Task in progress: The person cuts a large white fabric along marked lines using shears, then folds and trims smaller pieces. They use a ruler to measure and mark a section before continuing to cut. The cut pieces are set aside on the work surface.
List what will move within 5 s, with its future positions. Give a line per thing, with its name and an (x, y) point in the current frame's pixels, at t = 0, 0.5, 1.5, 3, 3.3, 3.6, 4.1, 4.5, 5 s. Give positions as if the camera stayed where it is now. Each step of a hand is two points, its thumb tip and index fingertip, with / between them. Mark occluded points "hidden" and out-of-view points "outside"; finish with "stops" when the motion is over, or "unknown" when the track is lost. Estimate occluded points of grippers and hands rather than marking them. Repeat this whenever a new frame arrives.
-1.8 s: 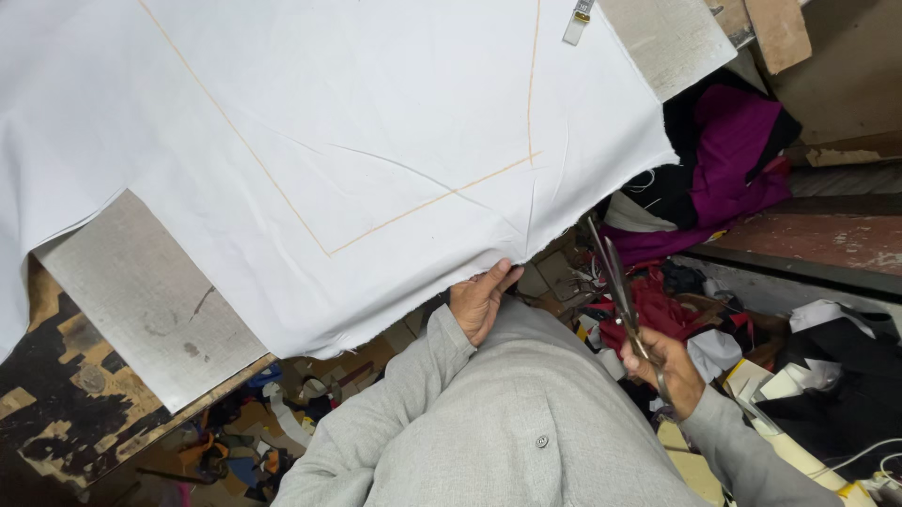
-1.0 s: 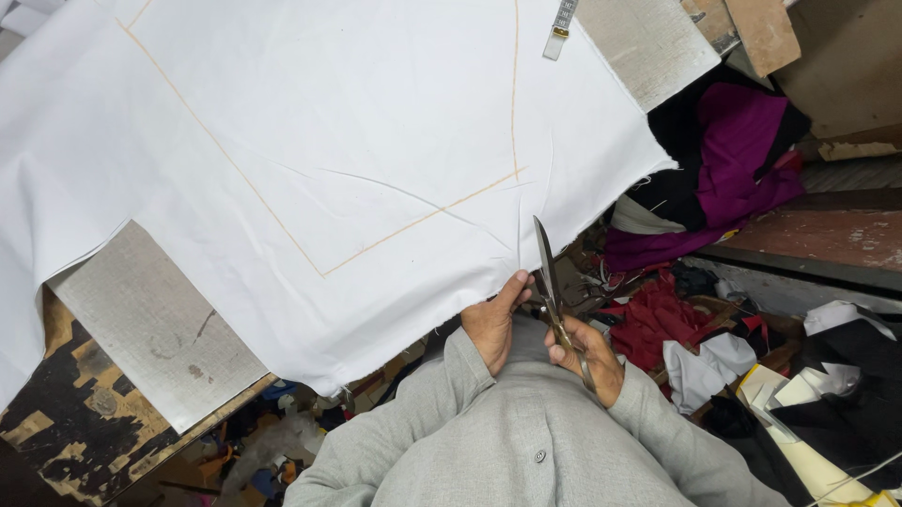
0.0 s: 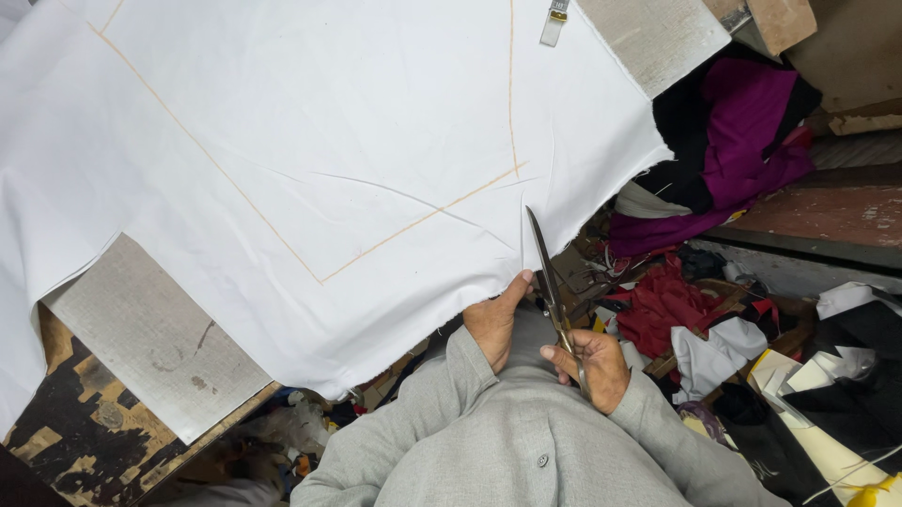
large metal tailor shears: (557, 310) (547, 292) (540, 292) (536, 249) (534, 253) (532, 229) (532, 230) (535, 231) (536, 210)
large white marked fabric: (327, 152) (320, 154) (304, 137) (296, 118) (297, 121) (297, 126) (286, 105) stops
left hand: (527, 277)/(524, 275) (520, 279)/(504, 309) (484, 284)/(473, 249) (492, 245)/(454, 137) (491, 248)/(456, 140) (489, 255)/(456, 146) (467, 46)/outside (468, 12)/outside (462, 7)/outside
right hand: (545, 351)/(557, 364) (538, 331)/(544, 345) (520, 327)/(529, 341) (512, 276)/(521, 301) (508, 284)/(516, 307) (509, 257)/(512, 283) (507, 255)/(514, 284) (509, 255)/(516, 287) (511, 233)/(515, 265)

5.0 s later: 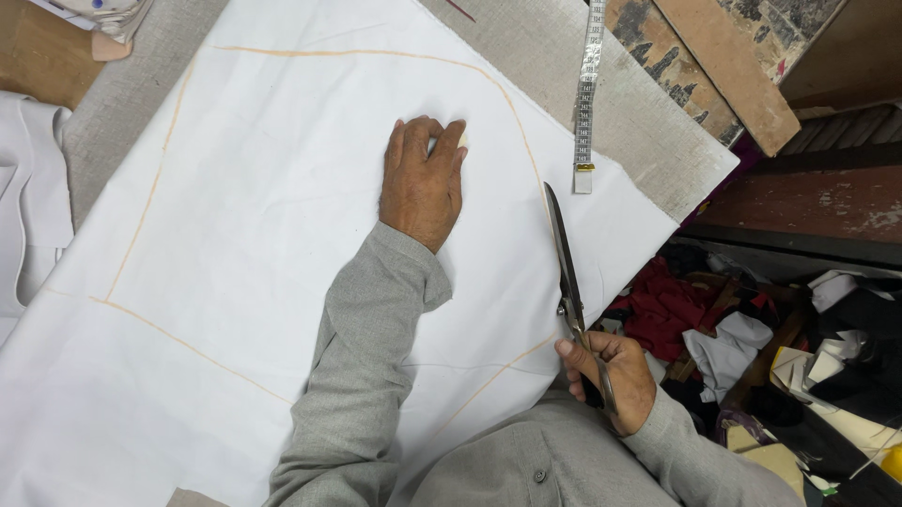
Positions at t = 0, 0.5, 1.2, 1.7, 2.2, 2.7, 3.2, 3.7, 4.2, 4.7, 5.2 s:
large metal tailor shears: (572, 310) (573, 313) (573, 285) (574, 288) (576, 265) (583, 263) (576, 225) (582, 229) (582, 208) (586, 192) (593, 188)
cream tailor's chalk: (459, 142) outside outside stops
left hand: (462, 150)/(460, 124) outside (474, 164)/(440, 105) (480, 163)/(446, 106) (483, 163)/(448, 106) stops
right hand: (559, 342)/(568, 367) (555, 350)/(568, 372) (564, 320)/(568, 342) (563, 324)/(572, 349) (568, 297)/(573, 323) (568, 299)/(587, 326) (567, 263)/(578, 287) (570, 267)/(588, 290) (573, 245)/(591, 268) (579, 233)/(601, 252) (592, 235)/(608, 249)

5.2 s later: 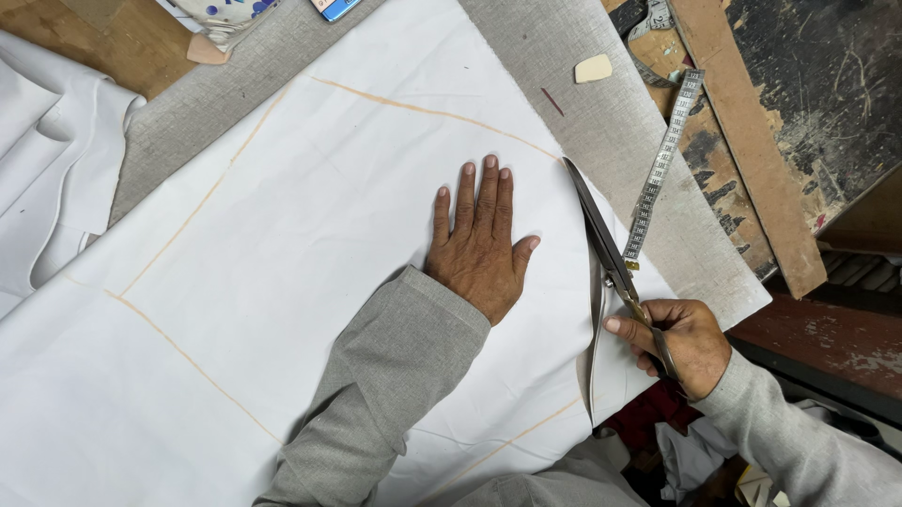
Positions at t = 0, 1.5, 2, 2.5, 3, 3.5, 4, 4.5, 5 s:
large metal tailor shears: (620, 279) (629, 236) (646, 219) (652, 203) (633, 182) (634, 174) (606, 158) (608, 151) (573, 137)
large white marked fabric: (324, 289) (329, 284) (330, 286) (327, 293) (329, 294) (328, 296) (318, 301) (292, 322) (290, 320)
left hand: (534, 240)/(504, 175) (540, 250)/(507, 182) (541, 250)/(510, 185) (543, 250)/(513, 186) (546, 252)/(517, 185) (551, 252)/(522, 184) (543, 229)/(480, 157) (420, 169)/(296, 120) (420, 169)/(301, 122)
right hand: (611, 325)/(622, 341) (631, 280)/(649, 296) (656, 269)/(674, 271) (666, 255)/(683, 246) (648, 231)/(668, 225) (656, 225)/(677, 217) (627, 213)/(643, 200) (631, 204)/(654, 193) (592, 193)/(611, 173)

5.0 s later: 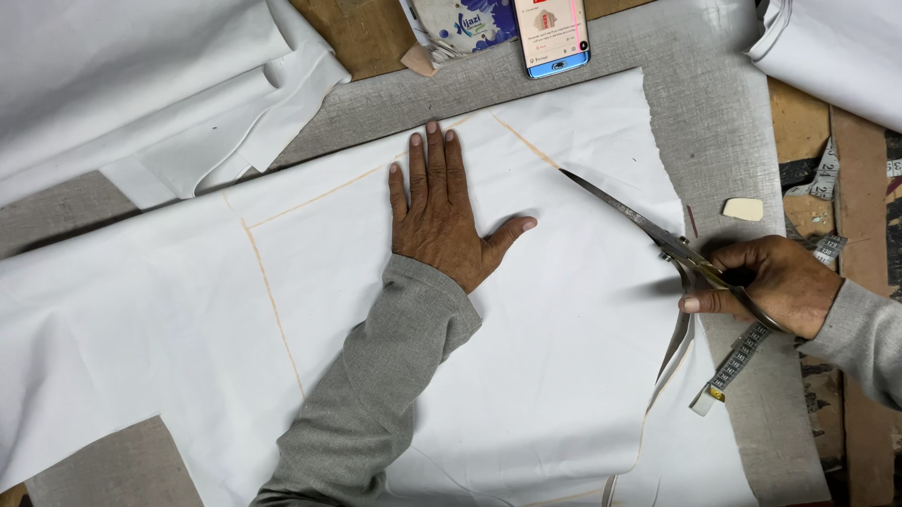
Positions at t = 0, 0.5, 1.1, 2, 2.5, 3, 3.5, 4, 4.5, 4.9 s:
large metal tailor shears: (676, 248) (677, 247) (650, 225) (626, 204) (614, 195) (604, 185) (607, 183) (664, 219) (754, 440) (776, 501)
large white marked fabric: (359, 303) (357, 301) (353, 299) (351, 301) (347, 302) (347, 304) (347, 305) (333, 322) (346, 334) (346, 334)
white fabric offcut: hidden hidden hidden hidden hidden hidden hidden (681, 382) (682, 347) (685, 383)
right hand: (676, 307)/(699, 296) (679, 303)/(703, 300) (650, 279)/(685, 285) (619, 259)/(664, 267) (608, 247)/(652, 259) (601, 239)/(637, 247) (603, 237)/(637, 244) (666, 287)/(698, 295) (716, 483)/(735, 489) outside

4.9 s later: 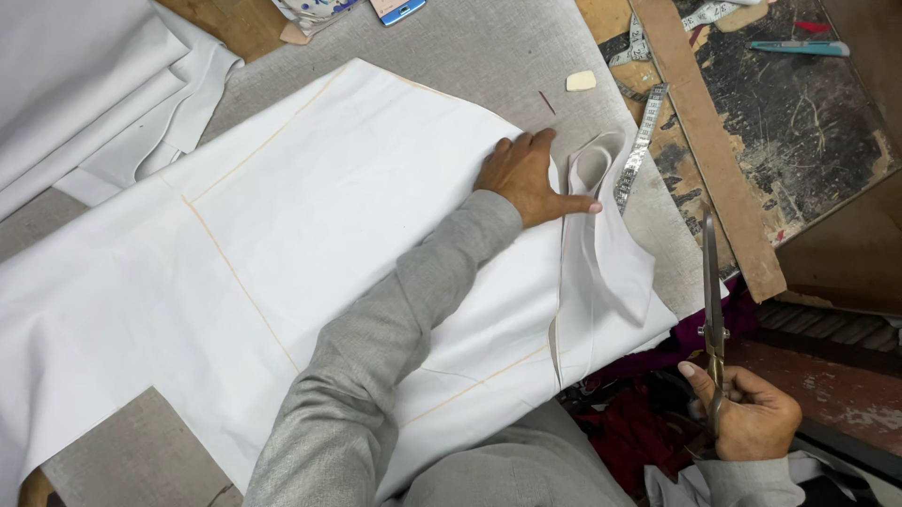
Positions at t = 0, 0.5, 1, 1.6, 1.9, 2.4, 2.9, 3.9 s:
large metal tailor shears: (715, 332) (753, 289) (660, 215) (683, 253) (679, 250) (675, 258) (629, 296) (611, 303)
large white marked fabric: (303, 268) (303, 268) (303, 268) (450, 328) (451, 331) (449, 320) (460, 318) (459, 321)
white fabric offcut: (606, 253) (652, 268) (689, 172) stops
left hand: (593, 214)/(559, 138) (677, 170)/(667, 157) (597, 388)/(587, 388) (539, 422)/(513, 420) (540, 421)/(514, 413) (546, 381)/(530, 379) (554, 381)/(545, 379) (560, 377)/(550, 371)
right hand: (689, 369)/(700, 377) (722, 325)/(730, 338) (691, 255)/(698, 243) (740, 275)/(745, 257) (730, 266)/(742, 250) (721, 273)/(740, 257) (678, 305)/(697, 291) (652, 318)/(676, 299)

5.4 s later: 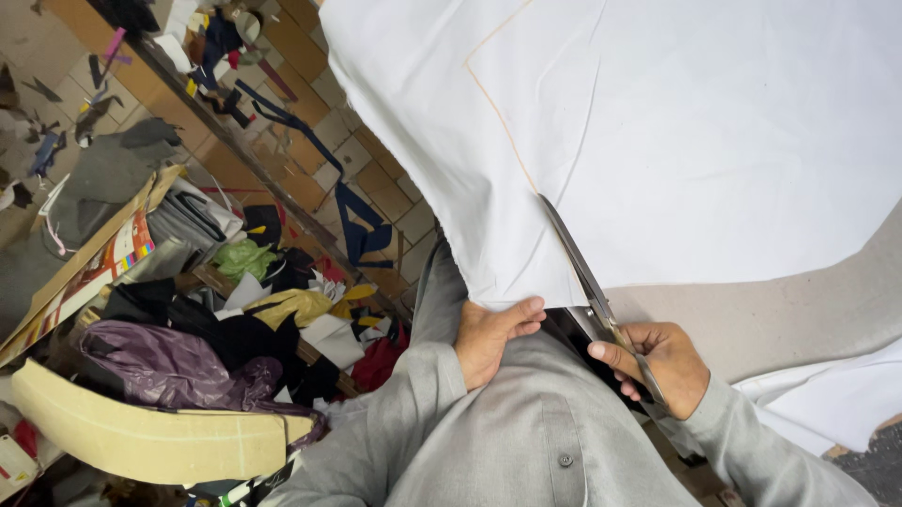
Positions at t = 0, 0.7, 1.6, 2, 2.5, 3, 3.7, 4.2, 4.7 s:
large metal tailor shears: (600, 306) (599, 303) (591, 285) (588, 276) (582, 254) (582, 256) (566, 225) (560, 219) (557, 224)
large white marked fabric: (634, 134) (628, 131) (615, 129) (620, 121) (612, 116) (616, 108) (605, 101) stops
left hand: (535, 301)/(529, 285) (477, 268)/(474, 249) (442, 230)/(377, 201) (449, 233)/(409, 181) (453, 242)/(400, 189) (424, 191)/(395, 146) (425, 200)/(376, 149) (426, 205)/(380, 154) (423, 207)/(378, 154)
right hand: (592, 348)/(615, 371) (587, 341)/(611, 366) (581, 326)/(611, 350) (581, 317)/(594, 336) (574, 295)/(597, 315) (576, 300)/(604, 319) (558, 273)/(582, 289) (555, 267)/(575, 281) (546, 271)/(570, 287)

